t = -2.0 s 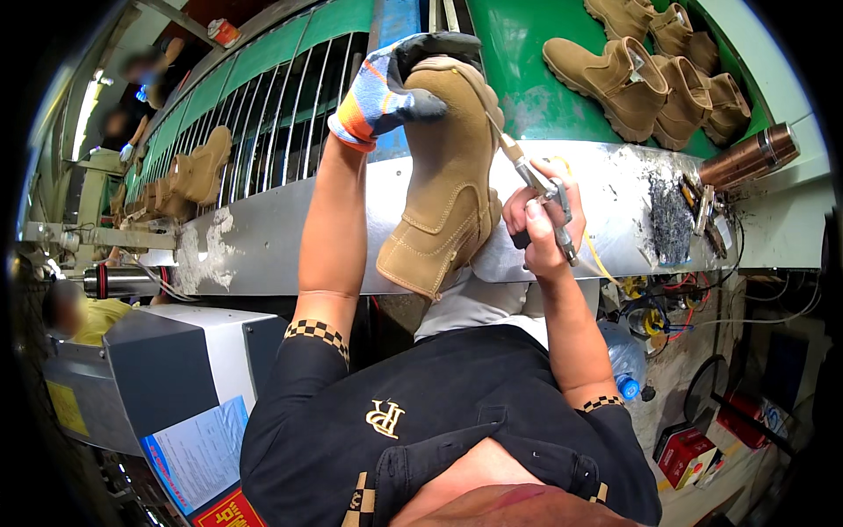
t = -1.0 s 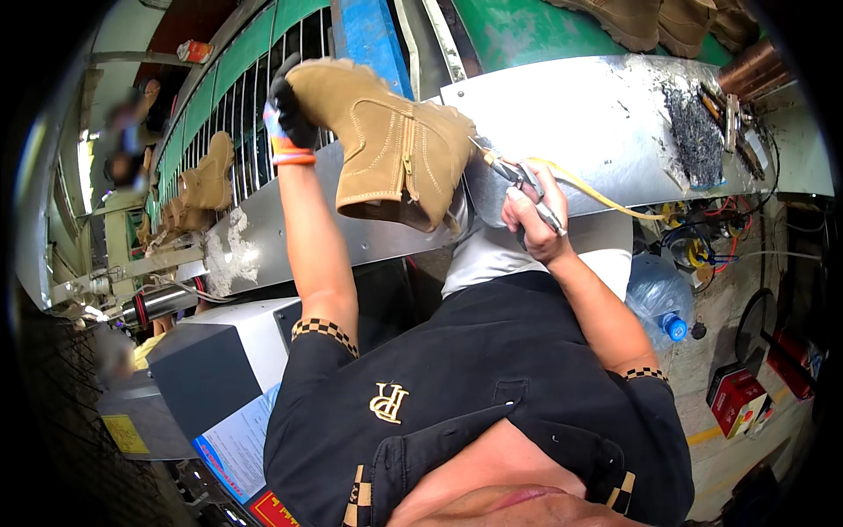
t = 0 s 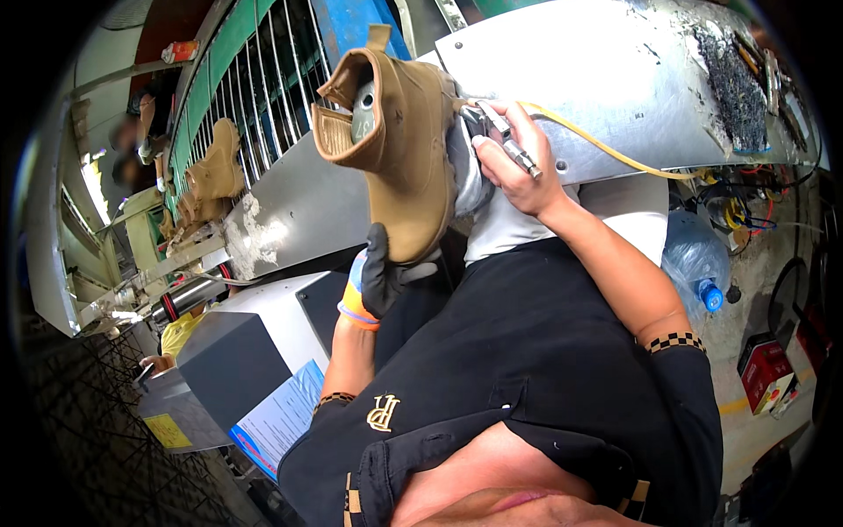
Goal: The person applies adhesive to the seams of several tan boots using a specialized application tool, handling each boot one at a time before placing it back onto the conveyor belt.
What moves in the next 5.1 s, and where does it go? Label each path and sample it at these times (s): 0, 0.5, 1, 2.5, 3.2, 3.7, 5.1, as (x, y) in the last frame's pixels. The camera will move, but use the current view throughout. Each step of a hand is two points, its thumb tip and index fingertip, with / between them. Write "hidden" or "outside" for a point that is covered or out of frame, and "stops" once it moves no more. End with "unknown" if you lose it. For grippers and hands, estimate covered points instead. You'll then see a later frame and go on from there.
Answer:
metal adhesive applicator with yellow hose: (501, 134) (531, 170) (598, 205) (589, 131) (726, 103) (716, 111) (719, 98)
tan suede boot: (398, 152) (414, 143) (429, 139) (435, 161) (441, 96) hidden outside
tan suede boot: (216, 165) (216, 165) (216, 165) (216, 165) (216, 165) (216, 165) (243, 138)
left hand: (376, 225)/(414, 217) (419, 213)/(474, 213) (477, 188)/(547, 208) (357, 188)/(347, 141) (345, 84)/(351, 66) unknown
right hand: (479, 144)/(474, 112) (515, 176)/(501, 145) (579, 218)/(571, 185) (568, 142)/(562, 115) (710, 103)/(709, 76) (706, 105)/(709, 80) (710, 98)/(720, 75)

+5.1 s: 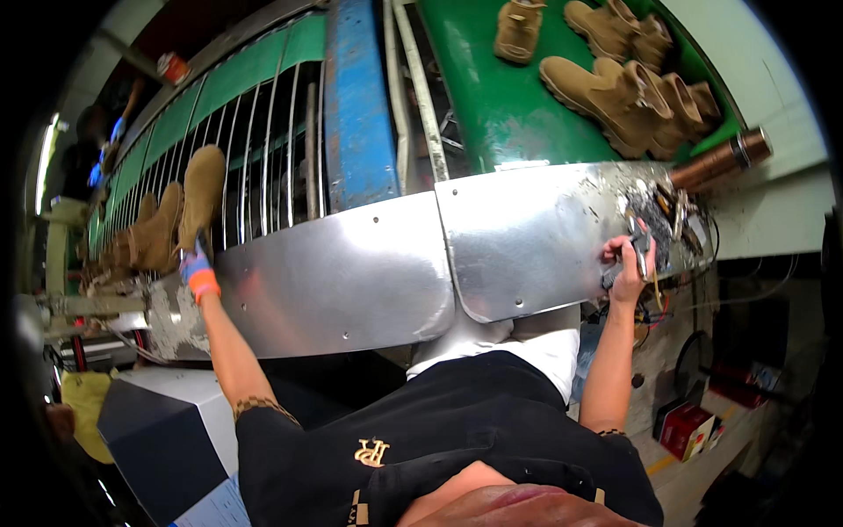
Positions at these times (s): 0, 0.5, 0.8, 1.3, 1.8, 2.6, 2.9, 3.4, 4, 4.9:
metal adhesive applicator with yellow hose: (636, 240) (635, 246) (630, 242) (663, 284) (571, 290) (494, 281) (489, 296) (493, 293) (461, 282) (477, 256)
tan suede boot: (199, 200) (307, 273) (327, 286) (396, 312) (444, 289) (396, 245) (384, 247) (371, 254) (333, 267) (344, 285)
left hand: (198, 234)/(191, 248) (311, 351)/(295, 337) (358, 244)/(348, 185) (279, 295)/(241, 232) (442, 234)/(426, 149) (331, 145)/(360, 115) (301, 147)/(332, 112) (265, 188)/(324, 164) (261, 297)/(274, 278) (273, 318)/(282, 303)
right hand: (630, 242)/(640, 221) (626, 248)/(633, 222) (624, 244)/(631, 218) (650, 279)/(659, 260) (546, 305)/(546, 248) (477, 286)/(477, 249) (473, 304)/(470, 269) (480, 298)/(472, 268) (447, 287)/(442, 257) (465, 266)/(447, 239)

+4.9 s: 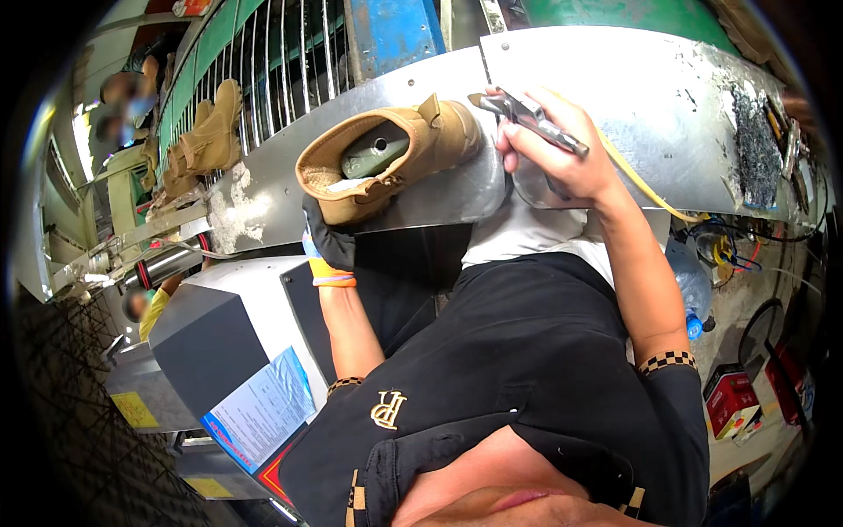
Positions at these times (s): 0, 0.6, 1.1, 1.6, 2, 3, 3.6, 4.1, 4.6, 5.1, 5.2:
metal adhesive applicator with yellow hose: (529, 121) (533, 176) (530, 171) (580, 193) (621, 237) (692, 196) (750, 161) (757, 164) (775, 167) (783, 169) (782, 165)
tan suede boot: (385, 158) (388, 165) (420, 158) (442, 134) (452, 129) (456, 141) (534, 58) outside stops
tan suede boot: (215, 132) (215, 132) (215, 132) (215, 132) (215, 132) (215, 132) (215, 132) (215, 132) (215, 132) (241, 105) (238, 103)
left hand: (304, 200)/(320, 183) (330, 227)/(351, 211) (408, 243)/(458, 241) (457, 204)/(518, 217) (487, 188)/(556, 217) (460, 301)/(511, 214) outside outside (286, 75)/(250, 77) (220, 104)/(221, 116) (230, 107)/(230, 119)
right hand: (512, 132)/(489, 98) (521, 184)/(505, 141) (517, 180)/(501, 142) (562, 205)/(543, 171) (603, 247)/(587, 212) (685, 210)/(689, 171) (743, 154)/(752, 131) (746, 154)/(756, 132) (760, 161)/(768, 139) (764, 166)/(772, 145) (760, 160)/(768, 139)

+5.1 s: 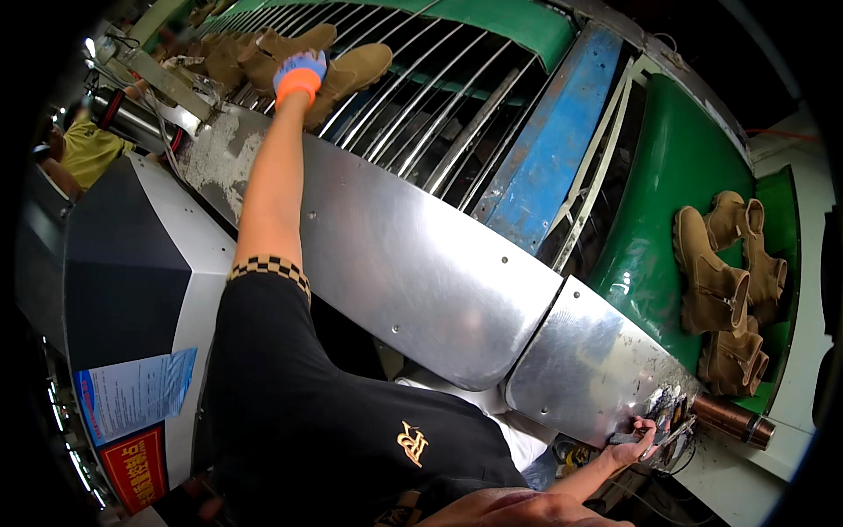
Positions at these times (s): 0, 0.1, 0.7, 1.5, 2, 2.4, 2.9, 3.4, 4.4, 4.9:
metal adhesive applicator with yellow hose: (665, 436) (666, 434) (644, 426) (643, 422) (607, 454) (619, 457) (611, 388) (559, 396) (538, 358) (539, 391)
tan suede boot: (342, 76) (346, 74) (366, 208) (422, 323) (561, 420) (578, 416) (571, 348) (547, 318) (468, 273) (510, 317)
left hand: (330, 51)/(314, 59) (335, 66)/(318, 73) (333, 272)/(315, 248) (453, 278)/(482, 222) (566, 359)/(608, 274) (613, 374)/(665, 308) (632, 275)/(652, 226) (611, 217)/(616, 181) (388, 293)/(394, 284) (464, 360)/(474, 364)
right hand: (653, 431)/(667, 420) (653, 428)/(667, 416) (645, 417)/(662, 406) (642, 420)/(658, 407) (604, 450)/(621, 432) (599, 458)/(637, 416) (596, 389)/(619, 349) (548, 396)/(565, 366) (529, 355)/(541, 330) (527, 394)/(534, 366)

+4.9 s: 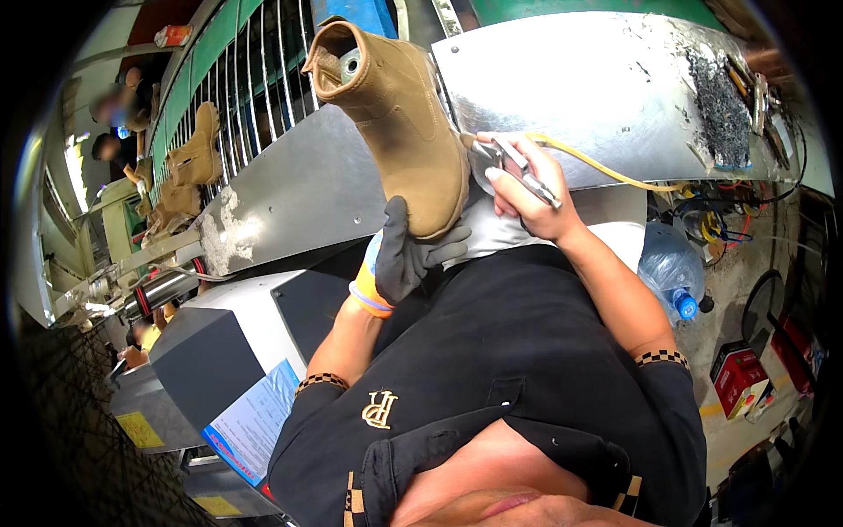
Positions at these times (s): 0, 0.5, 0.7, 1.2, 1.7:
metal adhesive applicator with yellow hose: (511, 163) (578, 209) (607, 189) (581, 184) (664, 116)
tan suede boot: (399, 129) (422, 124) (420, 126) (429, 147) (423, 147)
left hand: (394, 197)/(444, 193) (449, 175)/(517, 194) (485, 162)/(560, 191) (550, 126)/(589, 143) (287, 232)/(268, 159)
right hand: (494, 176)/(480, 145) (558, 220)/(544, 185) (580, 201)/(572, 175) (563, 185)/(572, 140) (670, 133)/(665, 85)

